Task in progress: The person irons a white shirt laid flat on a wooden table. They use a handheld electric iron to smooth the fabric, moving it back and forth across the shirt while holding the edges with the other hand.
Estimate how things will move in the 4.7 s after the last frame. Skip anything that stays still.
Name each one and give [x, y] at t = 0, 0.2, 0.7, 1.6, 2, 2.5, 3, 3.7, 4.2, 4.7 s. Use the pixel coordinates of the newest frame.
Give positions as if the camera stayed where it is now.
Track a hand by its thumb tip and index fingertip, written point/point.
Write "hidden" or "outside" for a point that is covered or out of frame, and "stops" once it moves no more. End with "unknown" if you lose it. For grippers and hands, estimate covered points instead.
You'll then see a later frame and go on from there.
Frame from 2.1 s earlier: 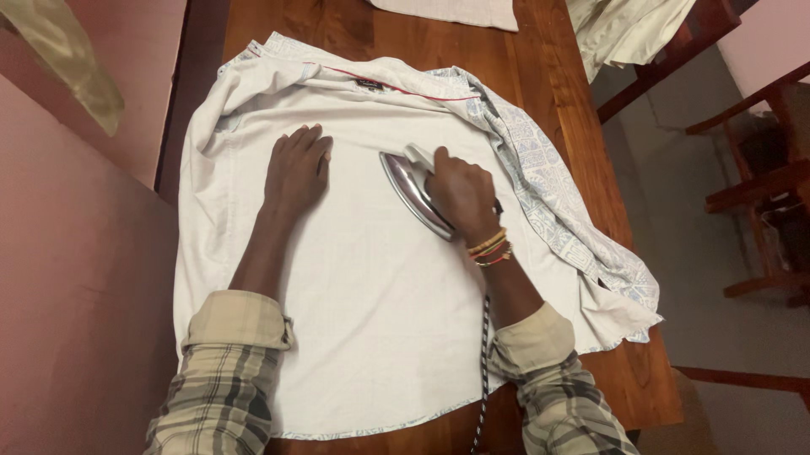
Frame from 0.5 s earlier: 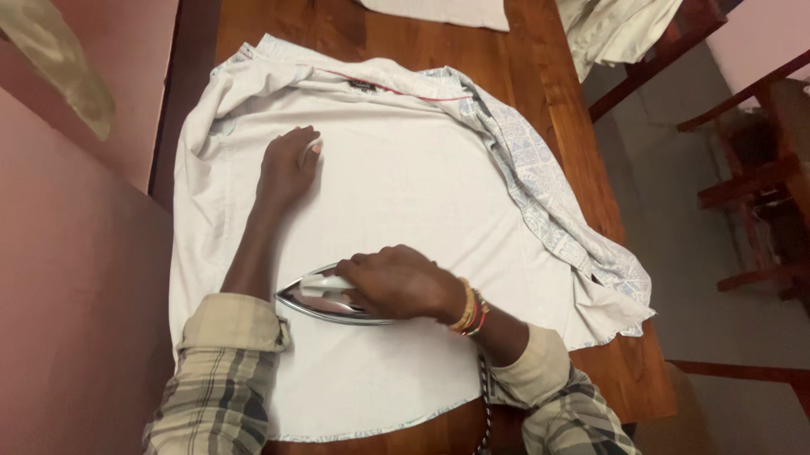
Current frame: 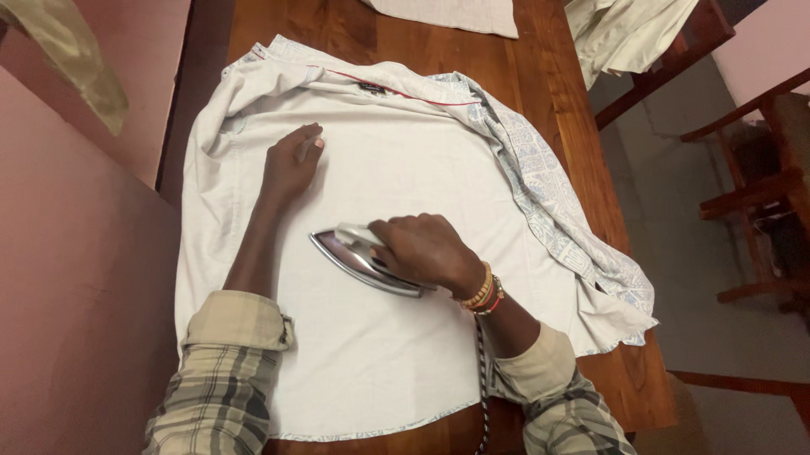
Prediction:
silver and grey electric iron: [367, 259] [359, 232] [386, 207] [480, 174] [415, 220] [352, 273] [330, 248] [365, 204] [394, 184] [431, 177]
left hand: [319, 144]/[317, 130] [320, 144]/[318, 130] [326, 155]/[326, 141] [327, 157]/[327, 143] [319, 143]/[318, 130] [314, 139]/[313, 126] [299, 126]/[304, 117] [326, 156]/[325, 136] [330, 158]/[321, 135] [331, 158]/[318, 133]
right hand: [372, 249]/[376, 235] [363, 220]/[365, 199] [385, 187]/[388, 167] [478, 148]/[496, 145] [415, 209]/[415, 179] [356, 268]/[353, 242] [323, 234]/[321, 232] [364, 180]/[357, 180] [394, 155]/[391, 162] [437, 146]/[434, 153]

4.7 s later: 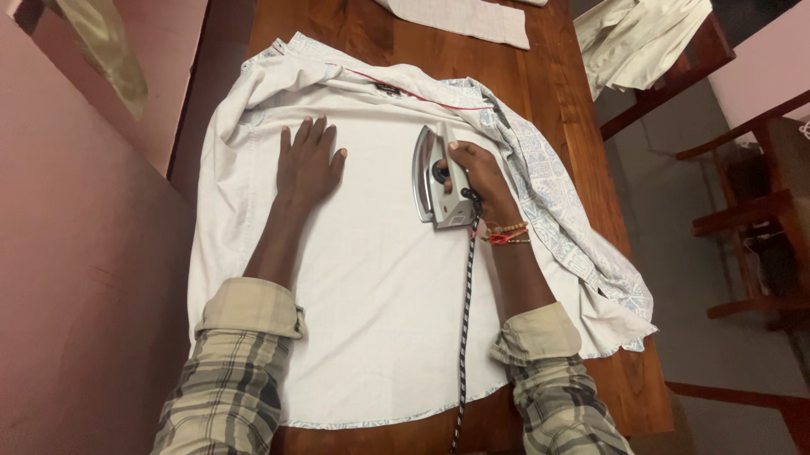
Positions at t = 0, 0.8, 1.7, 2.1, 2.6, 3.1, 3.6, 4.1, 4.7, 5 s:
silver and grey electric iron: [442, 176] [406, 227] [366, 212] [386, 195] [436, 181] [496, 177] [363, 239] [334, 189] [402, 178] [436, 178]
left hand: [342, 153]/[330, 127] [326, 132]/[324, 121] [313, 123]/[314, 115] [319, 130]/[317, 118] [323, 131]/[317, 117] [322, 131]/[318, 118] [310, 120]/[310, 112] [287, 111]/[306, 111] [306, 121]/[309, 116] [308, 123]/[312, 118]
right hand: [450, 146]/[446, 153] [410, 208]/[404, 199] [363, 182]/[360, 186] [388, 162]/[384, 170] [445, 149]/[440, 156] [515, 145]/[508, 158] [364, 211]/[357, 209] [330, 157]/[327, 163] [408, 146]/[401, 153] [448, 147]/[441, 154]

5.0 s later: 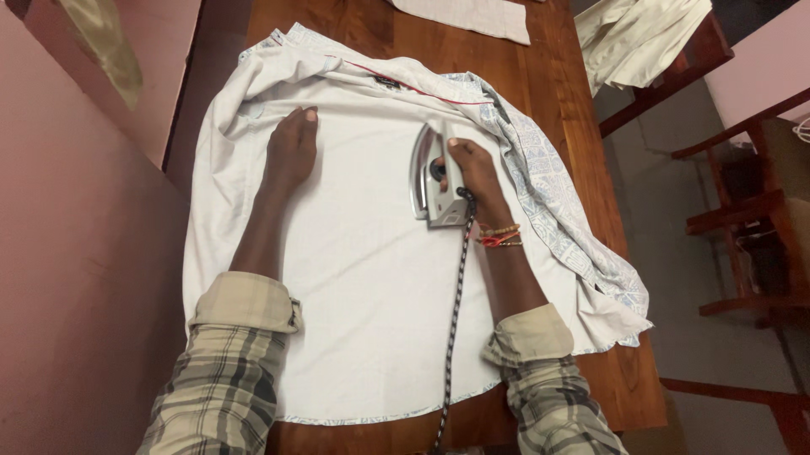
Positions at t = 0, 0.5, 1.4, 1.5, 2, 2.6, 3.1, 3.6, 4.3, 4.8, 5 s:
silver and grey electric iron: [438, 173] [491, 174] [330, 193] [329, 177] [368, 192] [413, 169] [468, 174] [469, 201] [347, 264] [404, 248] [420, 229]
left hand: [310, 115]/[314, 110] [312, 114]/[315, 110] [278, 100]/[307, 99] [281, 100]/[309, 100] [291, 106]/[308, 107] [313, 115]/[316, 112] stops
right hand: [451, 142]/[443, 149] [511, 145]/[501, 155] [326, 158]/[323, 167] [324, 138]/[322, 150] [370, 157]/[366, 166] [421, 133]/[415, 143] [484, 141]/[474, 145] [489, 168]/[477, 174] [342, 235]/[337, 237] [410, 219]/[401, 222] [429, 198]/[419, 203]

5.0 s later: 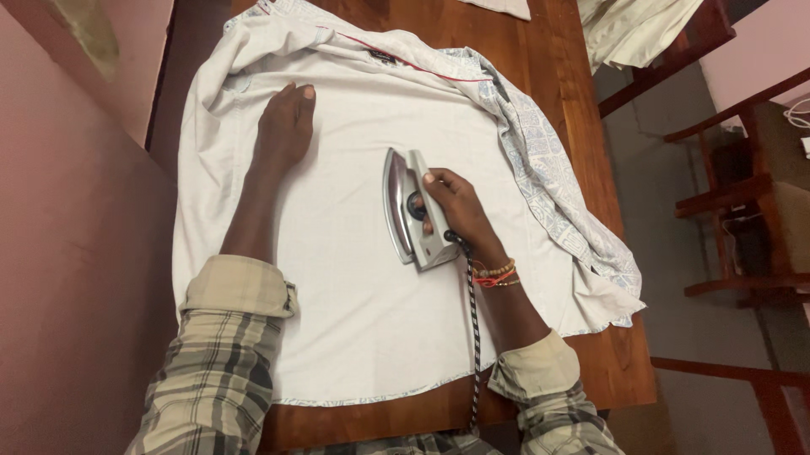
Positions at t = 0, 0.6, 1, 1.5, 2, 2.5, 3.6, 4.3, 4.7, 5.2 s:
silver and grey electric iron: [418, 210] [498, 196] [441, 224] [333, 251] [376, 213] [425, 207] [500, 210] [318, 244] [351, 229] [373, 218]
right hand: [427, 177]/[417, 183] [522, 164]/[510, 170] [451, 194]/[440, 195] [326, 227]/[317, 225] [379, 182]/[369, 185] [436, 177]/[424, 180] [524, 180]/[510, 181] [308, 213]/[303, 214] [350, 198]/[341, 202] [374, 185]/[364, 192]

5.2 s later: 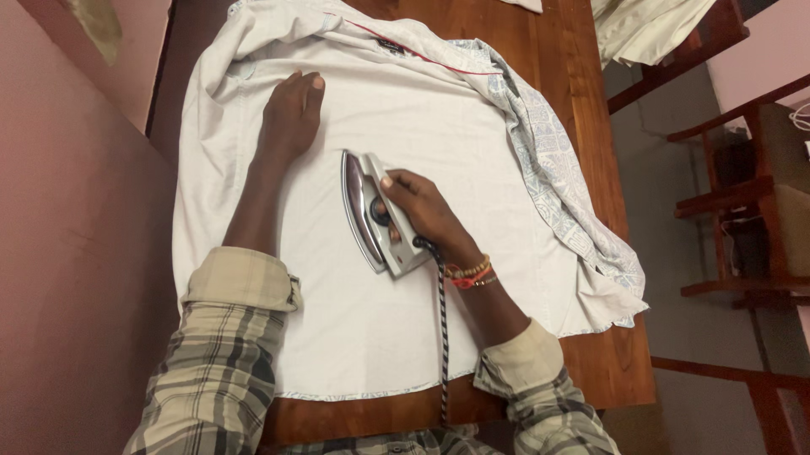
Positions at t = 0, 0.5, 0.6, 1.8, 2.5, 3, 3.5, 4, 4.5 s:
silver and grey electric iron: [381, 214] [402, 202] [410, 204] [525, 202] [356, 291] [375, 243] [426, 225] [481, 225] [523, 230]
left hand: [318, 82]/[317, 76] [320, 86]/[316, 79] [320, 87]/[317, 79] [326, 90]/[320, 81] [353, 119]/[328, 116] [324, 136]/[325, 123] [329, 137]/[324, 118] stops
right hand: [383, 180]/[373, 187] [409, 166]/[398, 176] [418, 167]/[406, 177] [552, 173]/[542, 176] [359, 270]/[348, 260] [376, 217]/[366, 215] [434, 196]/[422, 199] [499, 197]/[487, 199] [546, 206]/[533, 206]

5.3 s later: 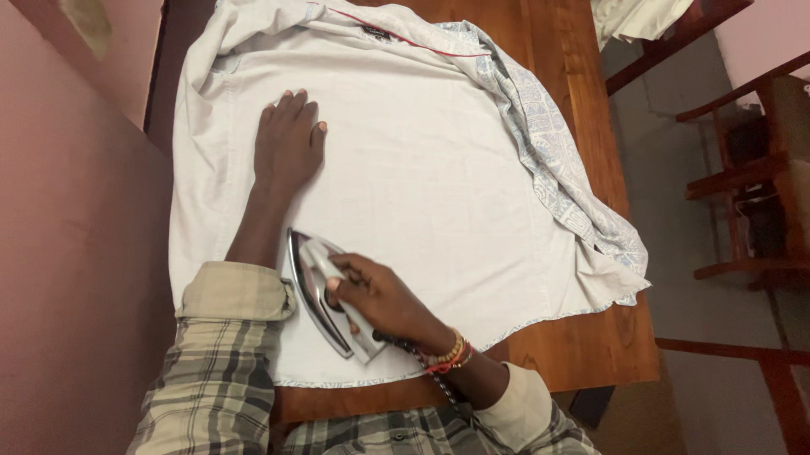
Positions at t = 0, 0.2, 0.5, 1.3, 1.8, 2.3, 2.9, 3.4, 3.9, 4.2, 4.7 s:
silver and grey electric iron: [334, 296] [355, 276] [390, 276] [445, 284] [471, 278] [503, 265] [527, 262] [553, 256] [490, 246] [359, 250] [325, 214]
left hand: [321, 126]/[313, 106] [321, 127]/[313, 106] [322, 126]/[313, 107] [321, 127]/[314, 107] [322, 127]/[315, 108] [322, 128]/[314, 106] [323, 128]/[316, 108] [323, 126]/[314, 109] [321, 125]/[313, 105] [311, 114]/[310, 99] [295, 100]/[298, 90]
right hand: [331, 283]/[324, 271] [353, 259]/[347, 246] [394, 257]/[383, 249] [458, 268]/[447, 259] [489, 261]/[476, 254] [526, 247]/[513, 241] [552, 243]/[538, 239] [582, 235]/[568, 231] [507, 226]/[494, 217] [360, 231]/[352, 224] [319, 184]/[314, 184]

